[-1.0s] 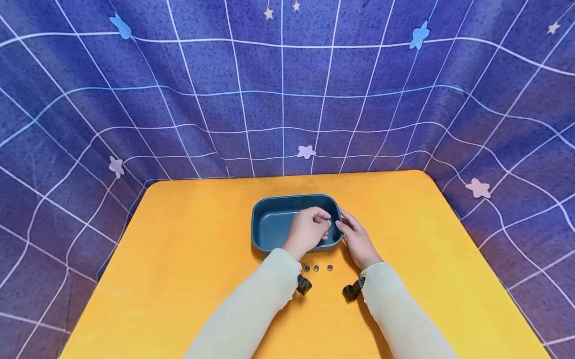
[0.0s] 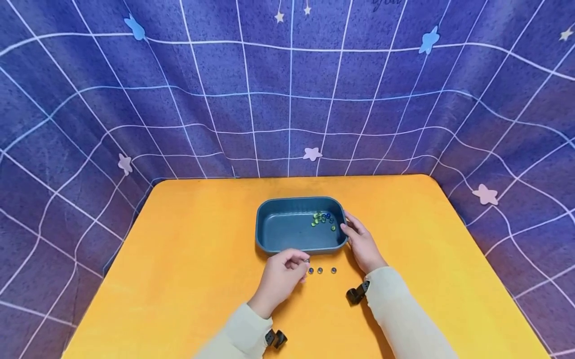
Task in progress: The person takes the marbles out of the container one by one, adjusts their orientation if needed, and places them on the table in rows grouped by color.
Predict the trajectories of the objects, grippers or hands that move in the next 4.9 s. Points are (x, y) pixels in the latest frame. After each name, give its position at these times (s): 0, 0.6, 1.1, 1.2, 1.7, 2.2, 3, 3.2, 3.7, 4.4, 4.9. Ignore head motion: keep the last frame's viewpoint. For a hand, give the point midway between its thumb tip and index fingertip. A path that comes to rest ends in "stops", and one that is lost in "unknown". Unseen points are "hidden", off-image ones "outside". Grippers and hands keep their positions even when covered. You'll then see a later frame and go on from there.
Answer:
clear blue-tinted glass marble: (308, 261) (298, 269) (299, 269) (299, 270) (300, 271) (300, 271) (300, 270) (300, 270) hidden hidden hidden
left hand: (304, 262) (294, 269) (295, 270) (295, 271) (296, 273) (297, 273) (296, 271) (296, 269) (308, 263) (326, 225) (329, 215)

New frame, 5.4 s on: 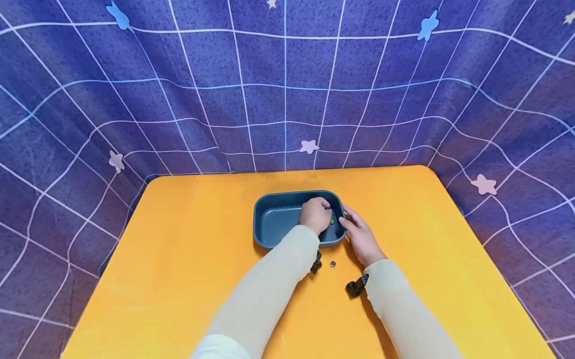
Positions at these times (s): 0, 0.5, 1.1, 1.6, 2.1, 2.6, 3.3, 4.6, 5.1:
clear blue-tinted glass marble: hidden hidden hidden hidden hidden hidden (337, 213) (312, 250) (287, 255)
left hand: (324, 208) (324, 210) (325, 213) (324, 216) (324, 215) (330, 211) (331, 212) (307, 251) (283, 255)

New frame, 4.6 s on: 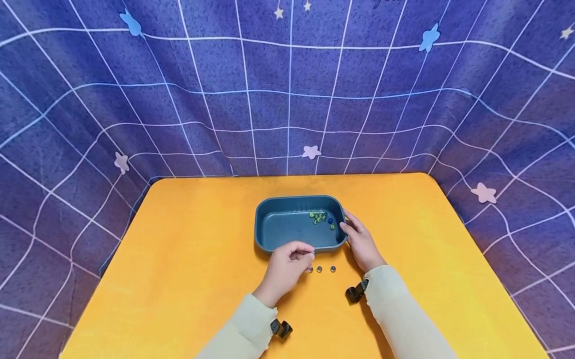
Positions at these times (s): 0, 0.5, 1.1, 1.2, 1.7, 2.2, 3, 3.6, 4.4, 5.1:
clear blue-tinted glass marble: (314, 253) (289, 258) (285, 266) (285, 266) (287, 269) stops
left hand: (308, 254) (284, 258) (279, 266) (280, 267) (281, 269) (282, 270) (282, 270) (282, 270) (282, 269) (282, 262)

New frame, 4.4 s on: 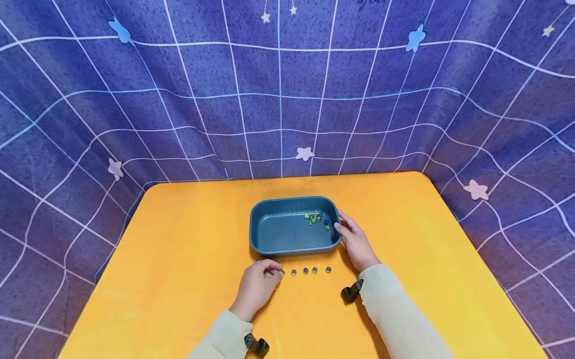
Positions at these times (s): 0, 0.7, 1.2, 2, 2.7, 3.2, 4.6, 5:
clear blue-tinted glass marble: hidden hidden hidden hidden hidden hidden (325, 224) (320, 234)
left hand: (276, 270) (276, 263) (279, 260) (311, 232) (320, 225) (321, 229) (321, 224) (317, 233)

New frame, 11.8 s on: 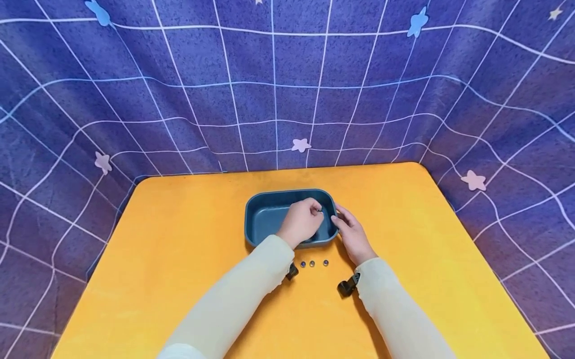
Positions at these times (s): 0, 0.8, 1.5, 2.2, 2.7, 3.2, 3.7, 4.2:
dark blue glass marble: hidden hidden hidden hidden (306, 217) (278, 244) (249, 255) (246, 261)
left hand: (316, 211) (319, 214) (319, 216) (310, 210) (299, 218) (273, 243) (245, 254) (243, 259)

